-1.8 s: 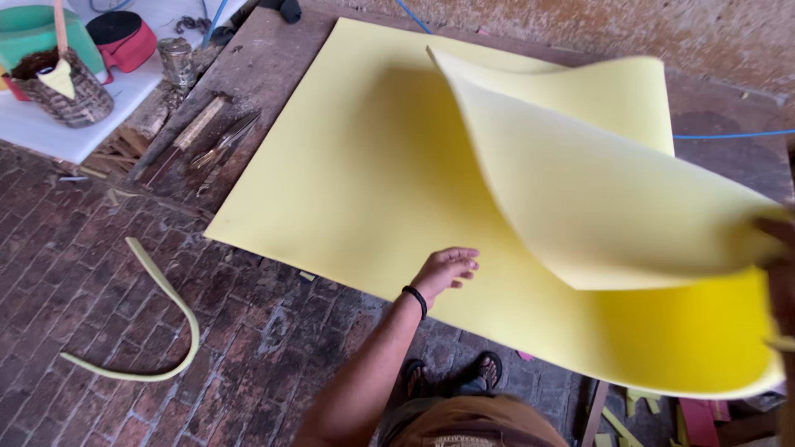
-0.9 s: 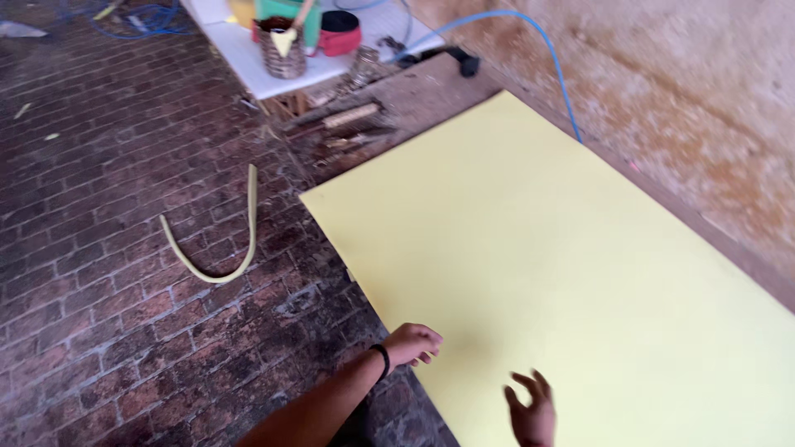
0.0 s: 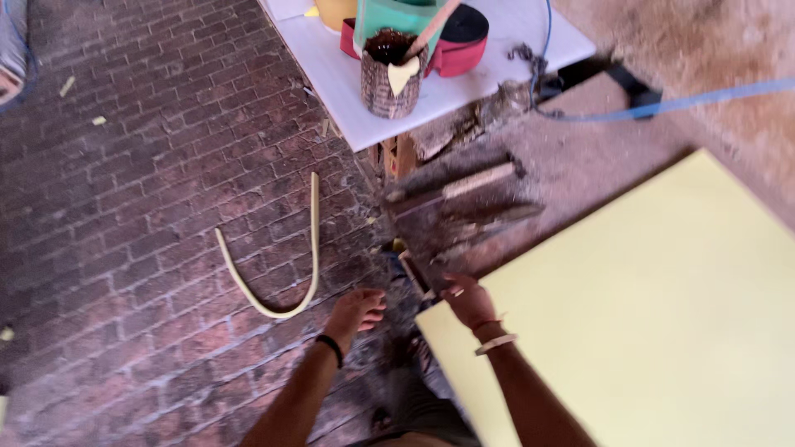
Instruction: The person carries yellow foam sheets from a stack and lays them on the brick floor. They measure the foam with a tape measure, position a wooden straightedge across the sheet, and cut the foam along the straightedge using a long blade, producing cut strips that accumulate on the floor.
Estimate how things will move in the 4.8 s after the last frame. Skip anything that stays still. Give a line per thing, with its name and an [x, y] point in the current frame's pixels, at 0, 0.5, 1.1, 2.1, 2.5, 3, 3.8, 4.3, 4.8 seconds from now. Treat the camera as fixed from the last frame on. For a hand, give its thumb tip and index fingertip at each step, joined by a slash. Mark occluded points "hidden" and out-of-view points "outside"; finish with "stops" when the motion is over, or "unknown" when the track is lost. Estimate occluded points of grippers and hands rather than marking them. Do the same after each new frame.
long metal blade: [470, 242] [477, 246] [519, 258] [286, 76] outside outside outside outside [198, 1]
green foam container: [397, 19] [397, 19] [397, 19] [397, 19] [397, 19] [422, 44] [428, 70] [449, 79] [449, 79]
left hand: [373, 296]/[379, 295] [382, 234]/[387, 234] [335, 182]/[342, 188] [292, 108]/[300, 112] [323, 56]/[331, 46] [371, 64]/[386, 32] [376, 34]/[386, 26] [319, 54]/[331, 40] [174, 63]/[181, 59]
right hand: [444, 287]/[446, 274] [439, 267]/[451, 269] [503, 265]/[516, 264] [307, 129]/[304, 130] [338, 63]/[342, 62] [376, 61]/[380, 61] [387, 47]/[390, 46] [341, 30]/[342, 29] [210, 63]/[209, 66]

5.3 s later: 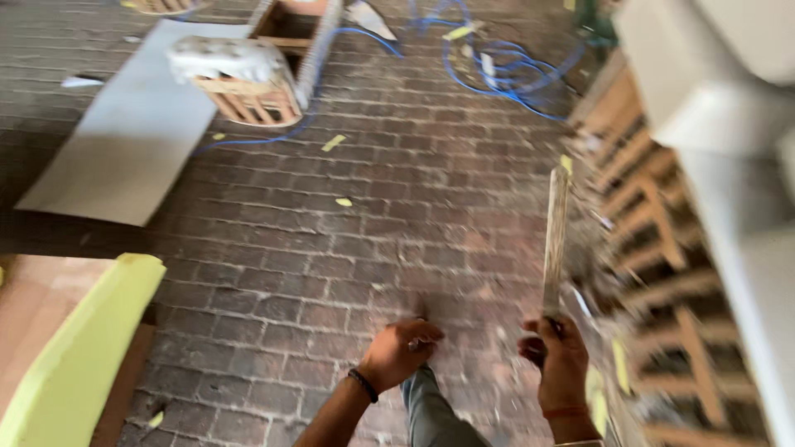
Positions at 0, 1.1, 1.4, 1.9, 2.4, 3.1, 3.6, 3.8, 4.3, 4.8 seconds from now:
long metal blade: [554, 246] outside outside outside outside outside outside outside outside outside
left hand: [428, 346]/[437, 333] [360, 3]/[363, 0] outside outside outside outside outside outside outside outside
right hand: [539, 322]/[536, 319] [449, 16]/[446, 18] outside outside outside outside outside outside outside outside

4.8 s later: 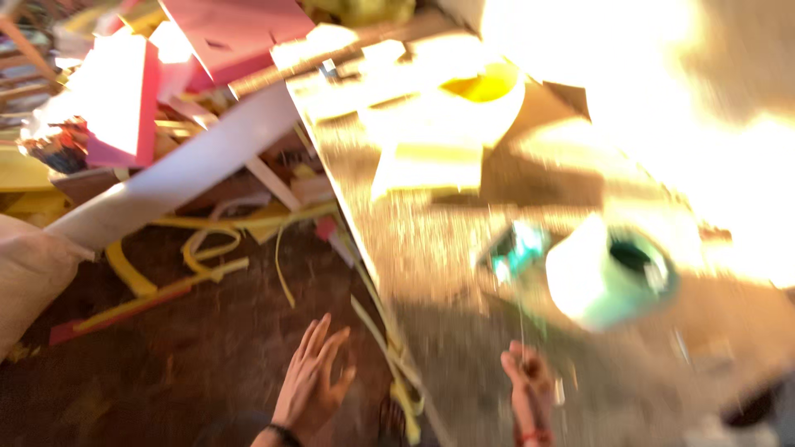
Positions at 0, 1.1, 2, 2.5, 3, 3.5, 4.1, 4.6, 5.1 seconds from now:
long metal blade: [522, 317] [425, 178] [448, 203] outside outside hidden hidden hidden hidden
blue and silver tape measure: [329, 70] [329, 70] [342, 115] [308, 348] outside outside hidden hidden hidden
left hand: [354, 375]/[347, 332] [326, 160]/[324, 146] [355, 160]/[357, 152] [338, 379]/[365, 377] outside outside outside unknown
right hand: [511, 358]/[512, 351] [407, 211]/[397, 217] [397, 226]/[385, 227] outside outside outside unknown

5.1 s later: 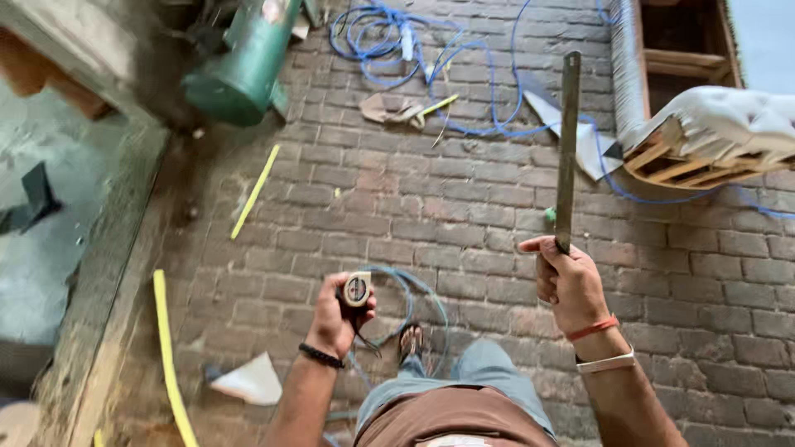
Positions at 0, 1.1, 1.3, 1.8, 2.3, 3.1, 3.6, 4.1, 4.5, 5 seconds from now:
long metal blade: [568, 154] outside outside outside outside outside outside outside outside outside
blue and silver tape measure: [356, 289] outside outside outside outside outside outside outside outside outside
left hand: [342, 276]/[364, 282] outside outside outside outside outside outside outside outside outside
right hand: [547, 242]/[527, 253] outside outside outside outside outside outside outside outside outside

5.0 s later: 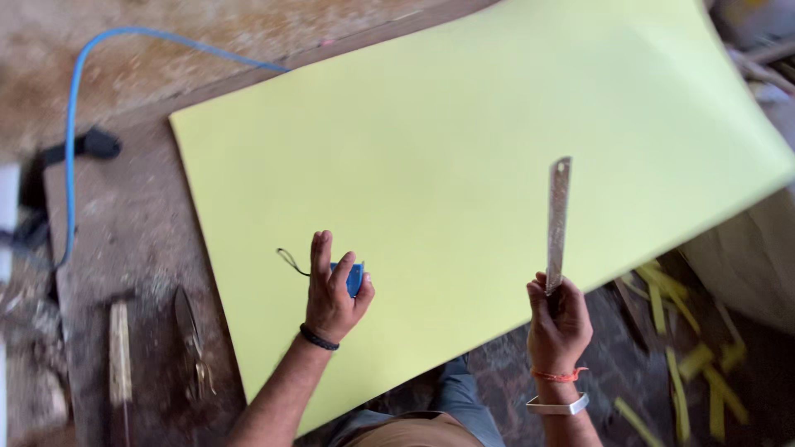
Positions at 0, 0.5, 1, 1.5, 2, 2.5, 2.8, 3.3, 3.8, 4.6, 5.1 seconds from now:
long metal blade: [558, 226] [413, 151] [322, 211] [322, 261] [331, 274] [277, 264] [306, 240] [413, 231] [407, 235] [323, 285] [315, 283]
blue and silver tape measure: [352, 278] [286, 294] [211, 377] [232, 361] [251, 346] [267, 333] [286, 330] [237, 346] [237, 347] stops
large metal scissors: [193, 344] [193, 344] [193, 344] [192, 327] [132, 356] [124, 364] stops
left hand: [365, 272]/[349, 250] [293, 286]/[259, 268] [218, 366]/[174, 358] [217, 367]/[215, 346] [171, 387]/[172, 368] [274, 322]/[280, 315] [302, 323]/[291, 319] [247, 346]/[248, 343] [244, 349]/[246, 346] [240, 349]/[245, 347] [239, 354]/[245, 352]
right hand: [534, 288]/[549, 276] [432, 196]/[439, 183] [360, 247]/[364, 234] [350, 315]/[357, 305] [358, 326]/[369, 313] [298, 322]/[301, 324] [327, 307]/[329, 306] [389, 272]/[392, 273] [388, 281]/[391, 276] [347, 322]/[355, 302] [337, 321]/[342, 300]

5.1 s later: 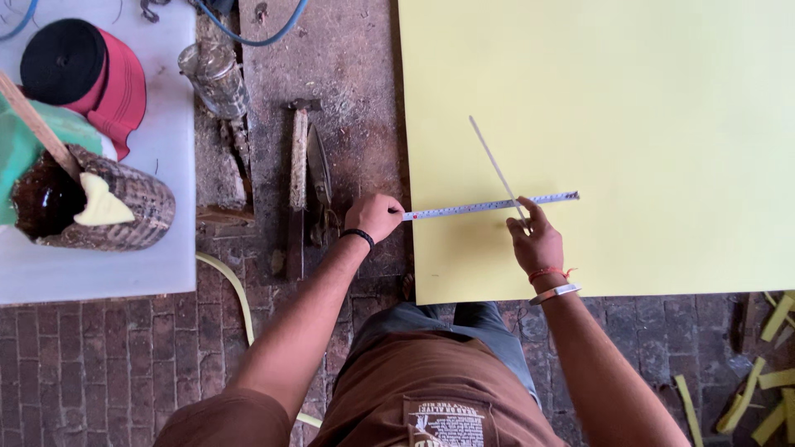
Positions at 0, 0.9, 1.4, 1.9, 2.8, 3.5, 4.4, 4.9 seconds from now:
long metal blade: [498, 171] [277, 229] outside outside outside outside outside outside
blue and silver tape measure: [395, 212] [341, 403] outside outside outside outside outside outside
left hand: [398, 214]/[402, 214] [346, 393]/[346, 390] outside outside outside outside outside outside
right hand: [510, 222]/[521, 201] [338, 291]/[327, 275] outside outside outside outside outside outside

